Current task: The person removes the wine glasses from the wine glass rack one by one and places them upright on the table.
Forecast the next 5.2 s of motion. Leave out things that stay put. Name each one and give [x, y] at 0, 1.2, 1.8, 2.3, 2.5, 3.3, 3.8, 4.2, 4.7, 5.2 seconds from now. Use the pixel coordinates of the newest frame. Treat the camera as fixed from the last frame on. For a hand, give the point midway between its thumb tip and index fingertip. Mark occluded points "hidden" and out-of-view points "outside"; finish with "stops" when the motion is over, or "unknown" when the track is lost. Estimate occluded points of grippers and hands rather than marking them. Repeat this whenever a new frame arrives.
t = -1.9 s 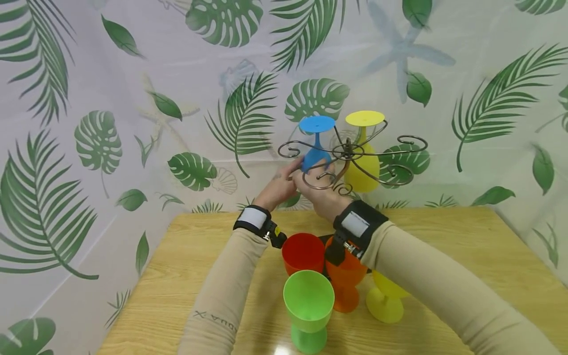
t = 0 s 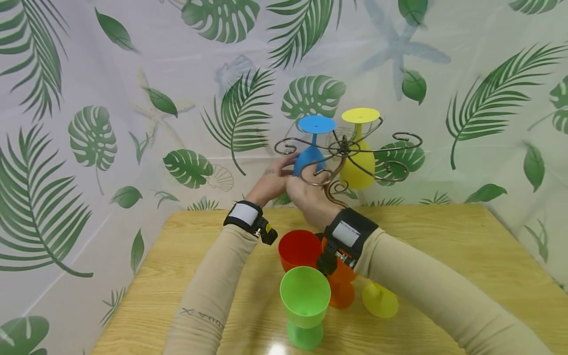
blue plastic wine glass: [311, 156] [282, 171] [273, 187] [274, 198] [277, 205] [308, 236] [325, 257] [338, 274] [347, 290] [360, 295]
left hand: [306, 167] [284, 179] [275, 191] [275, 200] [276, 206] [302, 230] [316, 243] [326, 256] [329, 275] [334, 277]
right hand: [313, 169] [291, 186] [286, 202] [291, 215] [298, 222] [333, 255] [349, 272] [357, 291] [363, 309] [373, 304]

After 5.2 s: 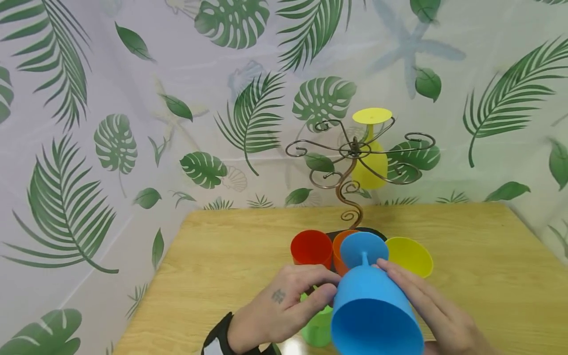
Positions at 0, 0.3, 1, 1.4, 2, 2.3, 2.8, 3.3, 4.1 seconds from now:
blue plastic wine glass: [371, 296] [377, 301] [385, 293] [388, 297] [367, 296] [365, 298] [362, 299] [359, 301] [358, 306]
left hand: [345, 278] [345, 272] [355, 271] [358, 275] [351, 279] [354, 281] [355, 279] stops
right hand: [383, 305] [382, 296] [390, 288] [392, 293] [373, 284] [370, 284] [367, 284] [365, 283] [376, 282]

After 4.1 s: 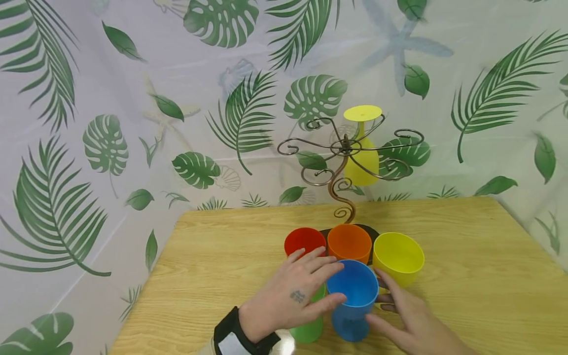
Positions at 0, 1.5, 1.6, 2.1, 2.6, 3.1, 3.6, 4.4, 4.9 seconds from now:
left hand: [349, 272] [336, 212] [336, 214] [332, 216] [330, 217] [330, 220] [332, 221] [327, 221] [324, 222]
right hand: [368, 277] [380, 168] [377, 164] [367, 157] [366, 156] [370, 157] [369, 157] [362, 155] [373, 155]

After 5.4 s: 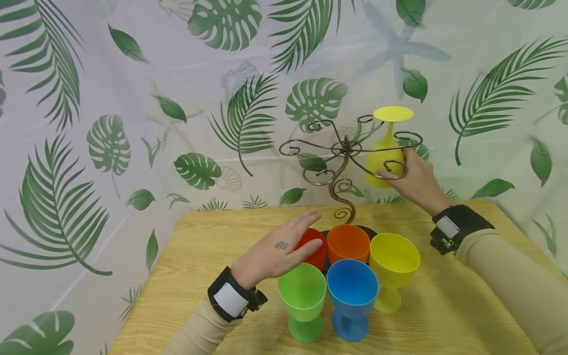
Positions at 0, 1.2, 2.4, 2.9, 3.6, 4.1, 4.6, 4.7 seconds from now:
yellow plastic wine glass: [387, 156] [412, 180] [385, 219] [373, 234] [374, 257] [380, 267] [389, 278] [393, 280]
right hand: [387, 162] [414, 183] [390, 222] [379, 234] [393, 251] [386, 281] [401, 285] [406, 282]

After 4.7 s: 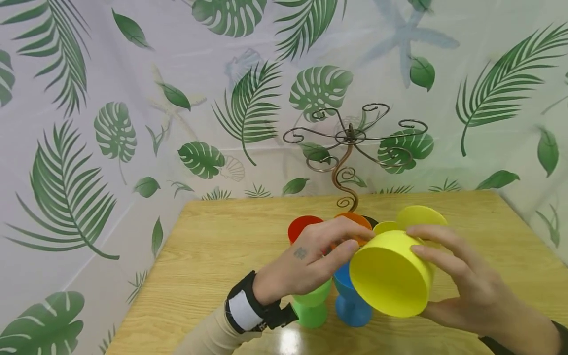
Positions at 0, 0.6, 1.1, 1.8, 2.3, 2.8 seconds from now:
yellow plastic wine glass: [394, 265] [420, 257] [437, 261] [413, 273] [408, 279] hidden
left hand: [371, 235] [383, 236] [399, 245] [390, 259] [386, 266] unknown
right hand: [407, 267] [434, 248] [446, 249] [422, 262] [417, 269] unknown

